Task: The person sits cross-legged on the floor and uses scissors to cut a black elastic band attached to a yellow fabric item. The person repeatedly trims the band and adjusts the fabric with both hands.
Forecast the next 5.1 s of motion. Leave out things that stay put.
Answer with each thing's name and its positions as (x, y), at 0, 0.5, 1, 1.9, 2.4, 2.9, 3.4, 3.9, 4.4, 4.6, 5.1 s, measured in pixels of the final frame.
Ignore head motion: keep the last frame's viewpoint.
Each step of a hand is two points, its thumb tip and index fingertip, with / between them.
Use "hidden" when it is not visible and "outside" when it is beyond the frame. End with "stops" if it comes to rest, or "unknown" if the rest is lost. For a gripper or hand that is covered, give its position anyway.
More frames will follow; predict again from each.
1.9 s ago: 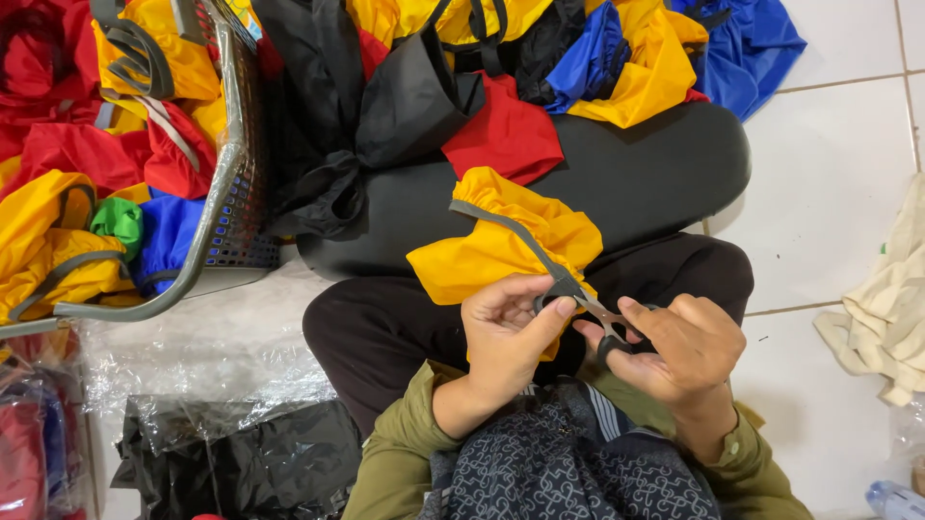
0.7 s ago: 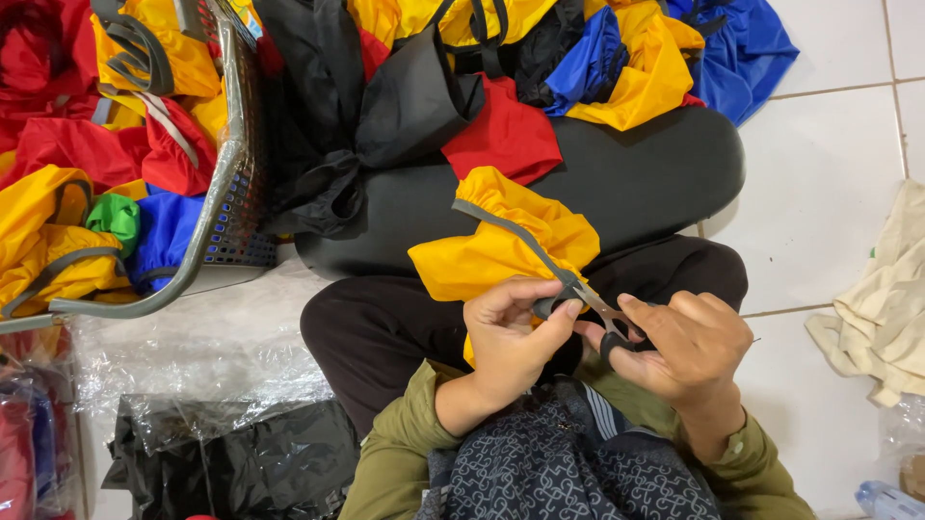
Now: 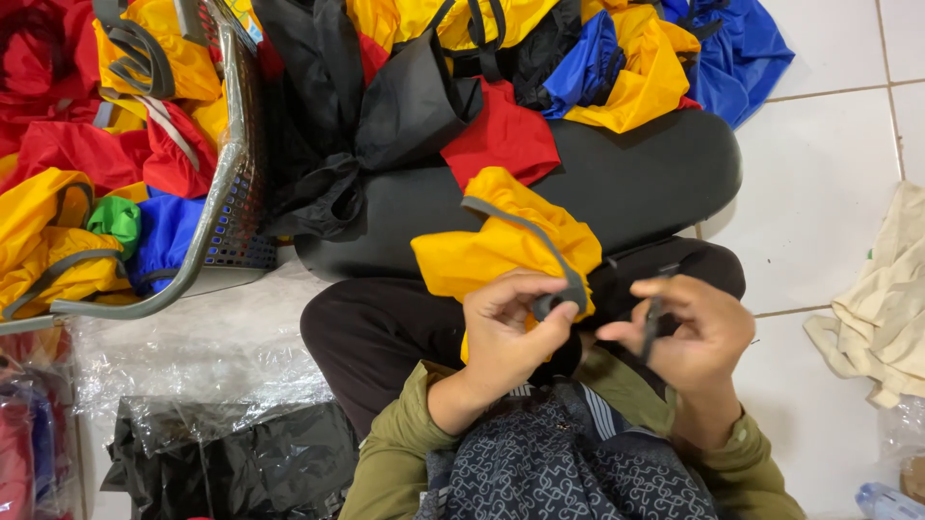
yellow fabric cover with dark elastic band: (503, 241) (563, 267) (569, 288) (545, 277) (549, 260) (516, 242) (515, 242) (511, 244) (505, 244) (504, 244) (516, 241)
black-handled scissors: (653, 315) (645, 328) (662, 317) (640, 305) (636, 306) (615, 309) (595, 304) (586, 299) (586, 298) (590, 297) (597, 301)
left hand: (579, 308)/(565, 279) (609, 503)/(647, 375) outside outside (594, 354)/(586, 323) (552, 270)/(568, 261) (558, 280)/(576, 253) (566, 287)/(569, 248) (567, 287)/(565, 249) (570, 289)/(566, 252) (574, 294)/(578, 259)
right hand: (603, 320)/(632, 285) (600, 354)/(621, 350) (617, 338)/(625, 319) (599, 322)/(607, 308) (591, 323)/(604, 294) (574, 325)/(618, 283) (571, 304)/(613, 292) (613, 303)/(607, 291) (619, 308)/(600, 294) (622, 303)/(603, 292) (620, 302)/(610, 284)

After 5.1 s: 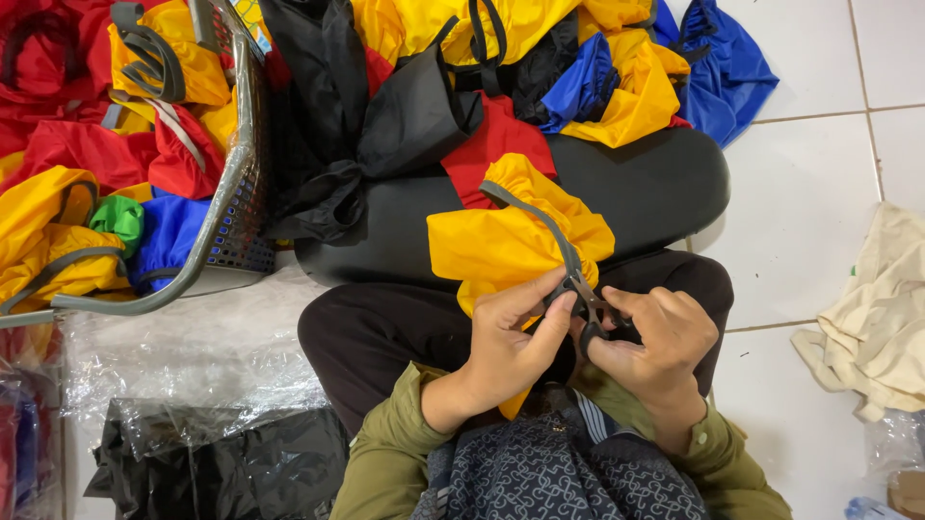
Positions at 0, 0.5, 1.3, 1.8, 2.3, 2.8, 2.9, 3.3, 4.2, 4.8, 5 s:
yellow fabric cover with dark elastic band: (516, 246) (551, 250) (573, 289) (549, 274) (545, 272) (544, 270) (545, 270) (537, 270) (524, 276) (553, 291) (560, 295)
black-handled scissors: (593, 306) (690, 289) (652, 319) (643, 326) (621, 327) (622, 328) (627, 332) (622, 330) (618, 324) (652, 310) (635, 320)
left hand: (571, 298)/(575, 264) (563, 299)/(535, 317) (542, 318)/(576, 243) (584, 318)/(583, 308) (586, 312)/(585, 304) (584, 312)/(584, 305) (584, 314)/(585, 305) (583, 314)/(583, 306) (587, 320)/(588, 315) (542, 273)/(533, 296) (566, 287)/(522, 313)
right hand: (615, 308)/(605, 290) (641, 295)/(663, 273) (616, 315)/(625, 304) (597, 334)/(647, 308) (643, 319)/(644, 314) (653, 317)/(642, 316) (586, 340)/(642, 323) (602, 329)/(644, 318) (605, 317)/(627, 308) (614, 308)/(657, 294) (591, 318)/(634, 301)

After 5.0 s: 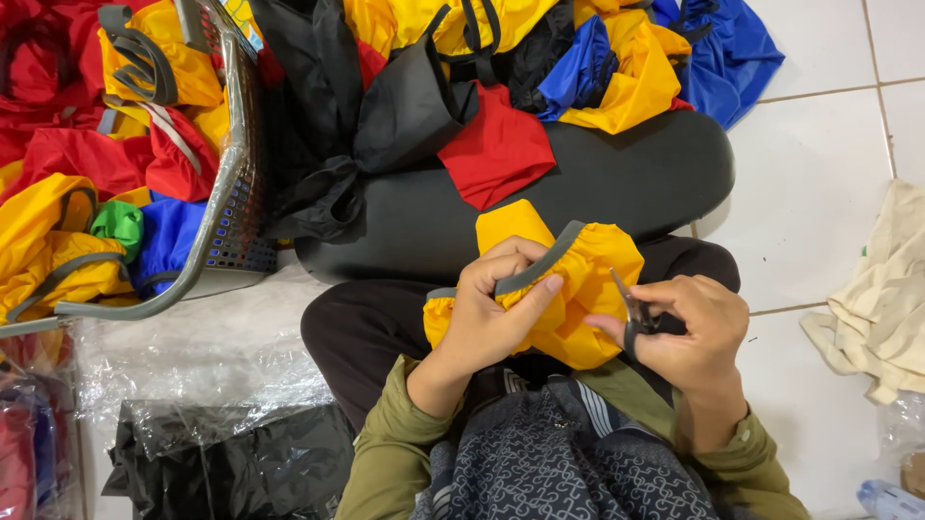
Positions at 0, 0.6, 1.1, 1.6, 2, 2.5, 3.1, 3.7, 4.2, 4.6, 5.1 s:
yellow fabric cover with dark elastic band: (556, 286) (558, 320) (543, 312) (525, 288) (522, 280) (520, 279) (518, 274) (520, 278) (525, 276) (544, 253) (570, 247)
black-handled scissors: (634, 309) (733, 259) (667, 303) (670, 314) (626, 318) (625, 318) (629, 314) (671, 323) (643, 323) (649, 337) (726, 279)
left hand: (562, 278)/(519, 305) (533, 309)/(507, 311) (534, 318)/(525, 211) (569, 313)/(562, 320) (573, 315)/(574, 311) (565, 313)/(577, 305) (559, 309)/(575, 302) (599, 352)/(609, 329) (567, 336)/(576, 328) (598, 328)/(600, 310) (514, 274)/(506, 285)
right hand: (589, 309)/(633, 290) (692, 283)/(695, 230) (616, 330)/(615, 288) (615, 369)/(661, 289) (595, 359)/(630, 306) (599, 343)/(634, 306) (611, 312)/(651, 303) (624, 379)/(627, 319) (607, 313)/(614, 311) (620, 333)/(637, 312) (699, 248)/(712, 261)

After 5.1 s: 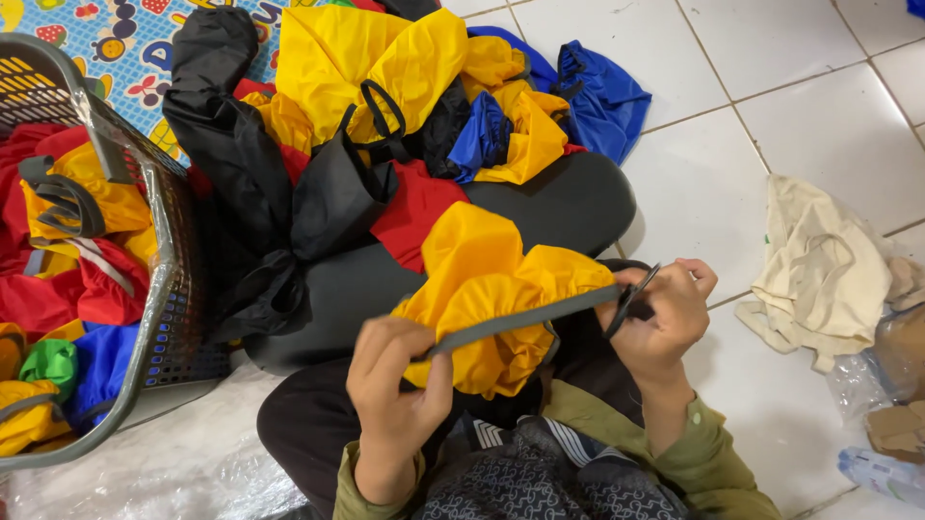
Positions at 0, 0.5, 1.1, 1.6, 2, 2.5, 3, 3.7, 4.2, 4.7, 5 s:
yellow fabric cover with dark elastic band: (488, 300) (481, 306) (482, 288) (473, 305) (466, 303) (489, 302) (479, 320) (478, 325) (470, 335) (414, 300) (417, 309)
black-handled scissors: (632, 299) (580, 342) (578, 300) (552, 337) (545, 350) (559, 343) (556, 347) (572, 351) (594, 275) (559, 319) (535, 346)
left hand: (438, 337)/(433, 349) (515, 371)/(520, 360) (427, 322)/(429, 324) (517, 350)/(520, 326) (498, 342)/(506, 331) (515, 345)/(545, 345) (513, 372)/(528, 361) (492, 365)/(525, 370) (481, 343)/(482, 340) (470, 329)/(468, 323) (468, 329)/(467, 324)
right hand: (603, 276)/(617, 286) (554, 333)/(568, 308) (556, 306)/(569, 289) (520, 343)/(538, 330) (523, 354)/(530, 335) (530, 359)/(544, 349) (528, 370)/(537, 354) (541, 344)/(547, 342) (579, 306)/(561, 301) (540, 343)/(531, 342) (521, 379)/(514, 377)

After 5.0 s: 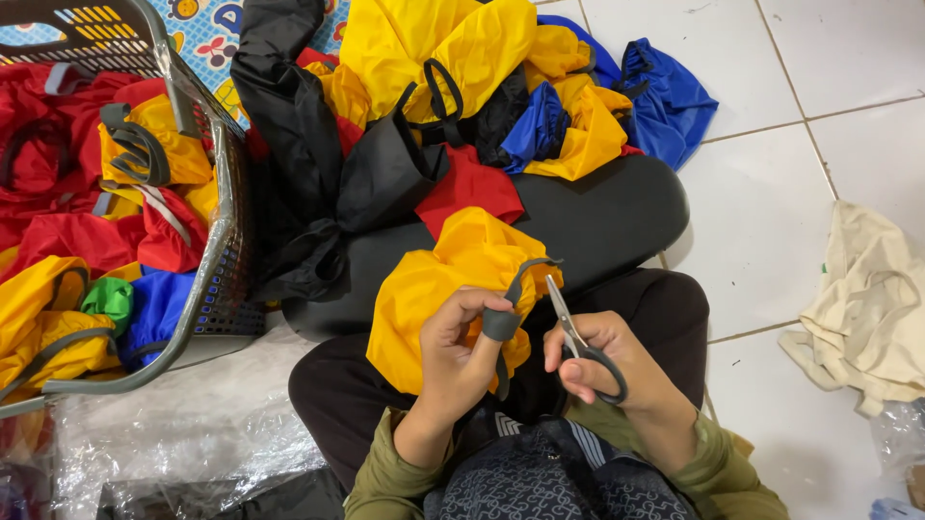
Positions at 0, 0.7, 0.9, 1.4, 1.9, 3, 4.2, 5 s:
black-handled scissors: (572, 338) (578, 343) (577, 343) (546, 331) (543, 330) (567, 356) (541, 321) (541, 323)
left hand: (506, 312)/(507, 306) (509, 305)/(497, 292) (517, 308)/(502, 292) (520, 317)/(501, 301) (507, 301)/(491, 298) (508, 298)/(493, 285) (510, 305)/(501, 297) (510, 303)/(495, 297)
right hand: (555, 369)/(546, 368) (542, 386)/(551, 341) (529, 365)/(556, 331) (518, 348)/(547, 327) (518, 349)/(543, 328) (518, 358)/(549, 334) (512, 327)/(555, 323) (518, 332)/(545, 312)

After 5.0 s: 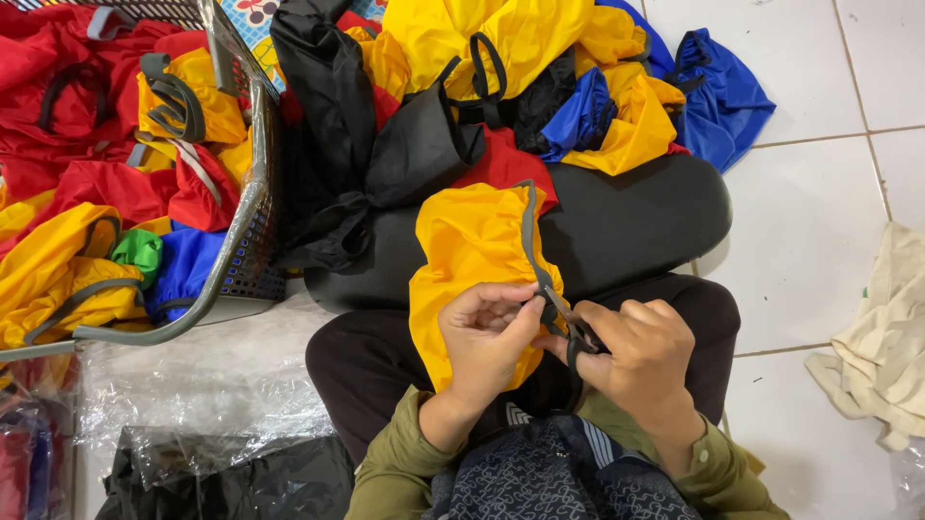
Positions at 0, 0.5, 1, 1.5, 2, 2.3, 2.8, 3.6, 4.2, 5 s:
black-handled scissors: (572, 325) (571, 326) (587, 335) (576, 331) (570, 328) (571, 327) (572, 327) (573, 334) (554, 317) (541, 316)
left hand: (542, 301)/(527, 293) (537, 297)/(524, 291) (535, 289)/(526, 271) (541, 303)/(526, 291) (543, 307)/(532, 300) (549, 310)/(536, 304) (545, 305)/(535, 302) (539, 302)/(526, 293) (524, 288)/(517, 280) (512, 284)/(507, 282)
right hand: (547, 332)/(578, 315) (545, 329)/(573, 318) (545, 348)/(576, 328) (552, 328)/(585, 321) (554, 322)/(585, 319) (554, 324)/(585, 321) (555, 324)/(577, 316) (550, 338)/(586, 328) (563, 320)/(572, 308) (557, 322)/(555, 310)

